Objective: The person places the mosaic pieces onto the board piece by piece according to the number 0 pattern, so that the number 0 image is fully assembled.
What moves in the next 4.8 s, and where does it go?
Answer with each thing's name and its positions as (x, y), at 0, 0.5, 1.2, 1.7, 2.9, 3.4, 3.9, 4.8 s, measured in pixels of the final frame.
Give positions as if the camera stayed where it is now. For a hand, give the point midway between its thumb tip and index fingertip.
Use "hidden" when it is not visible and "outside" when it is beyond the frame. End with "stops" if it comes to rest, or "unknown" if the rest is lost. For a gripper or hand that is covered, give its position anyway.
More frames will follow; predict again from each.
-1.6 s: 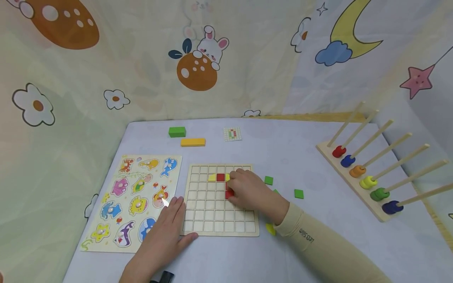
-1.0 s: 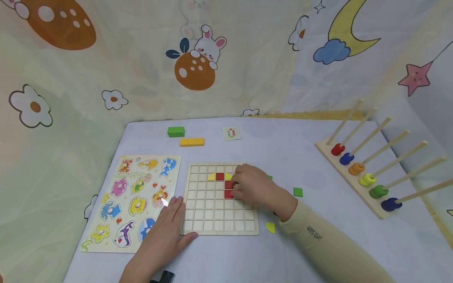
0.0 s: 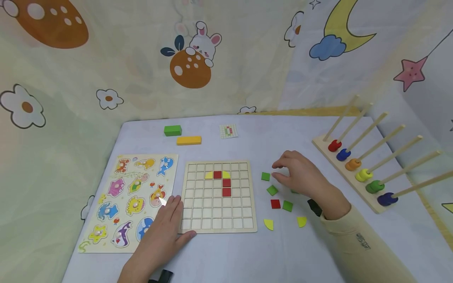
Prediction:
red square tile: (275, 204) (275, 204) (275, 204) (275, 204) (235, 197) (227, 200) stops
right hand: (276, 174) (281, 187) (279, 206) (279, 209) (238, 199) (233, 204) (232, 205) (252, 192)

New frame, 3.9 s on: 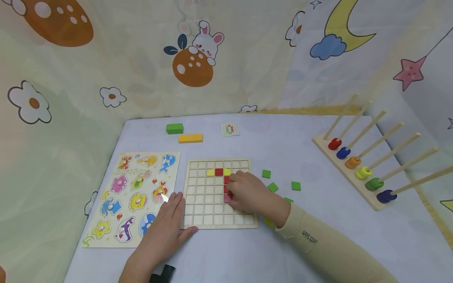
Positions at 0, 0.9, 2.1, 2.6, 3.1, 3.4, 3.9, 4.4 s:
yellow quarter-circle tile: hidden hidden (303, 217) (301, 217) (294, 209) (283, 202) (263, 195) (237, 201)
right hand: (233, 202) (253, 189) (303, 218) (302, 222) (294, 214) (284, 206) (264, 199) (239, 204)

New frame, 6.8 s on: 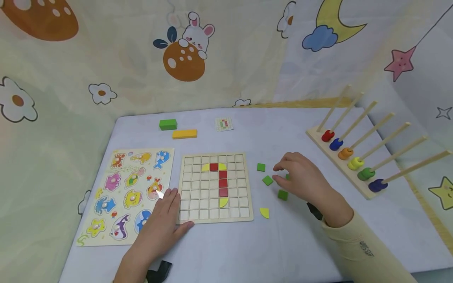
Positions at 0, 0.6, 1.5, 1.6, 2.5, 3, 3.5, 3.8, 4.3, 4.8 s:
green square tile: (283, 195) (282, 195) (282, 195) (282, 194) (246, 187) (221, 196) (215, 202) stops
right hand: (277, 177) (289, 196) (290, 199) (289, 199) (254, 190) (230, 197) (224, 203) (221, 205) (219, 204) (225, 199)

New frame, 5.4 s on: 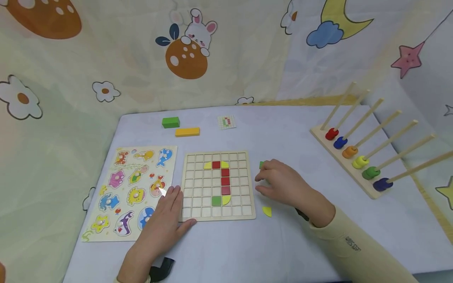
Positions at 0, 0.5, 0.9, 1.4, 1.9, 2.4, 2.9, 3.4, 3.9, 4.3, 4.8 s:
yellow quarter-circle tile: (267, 211) (267, 211) (267, 211) (267, 211) (267, 211) (257, 199) (240, 192) (216, 197) (206, 199) stops
right hand: (258, 188) (269, 201) (273, 210) (274, 215) (273, 214) (263, 204) (245, 195) (223, 200) (211, 202) stops

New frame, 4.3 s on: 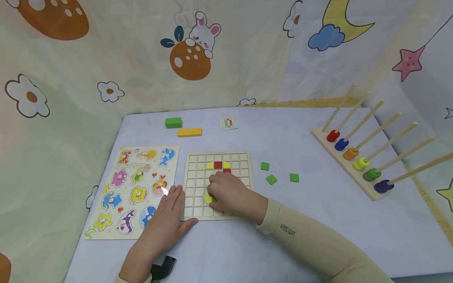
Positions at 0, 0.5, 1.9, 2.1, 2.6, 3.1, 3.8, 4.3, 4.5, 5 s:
green square tile: (265, 166) (265, 166) (265, 166) (265, 166) (265, 166) (258, 163) (229, 167) (212, 173) (210, 173) (209, 174)
right hand: (213, 204) (213, 203) (269, 167) (269, 168) (270, 169) (263, 166) (233, 170) (218, 175) stops

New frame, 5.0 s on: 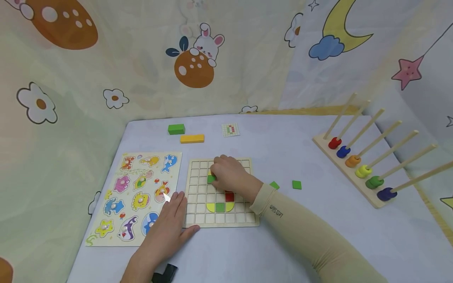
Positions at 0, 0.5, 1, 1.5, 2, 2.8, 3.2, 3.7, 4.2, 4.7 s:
green square tile: (297, 185) (297, 185) (297, 185) (297, 185) (297, 185) (296, 183) (290, 181) (255, 174) (219, 179) (211, 187)
right hand: (217, 181) (217, 182) (230, 173) (268, 171) (296, 179) (302, 188) (296, 185) (261, 178) (225, 181) (217, 190)

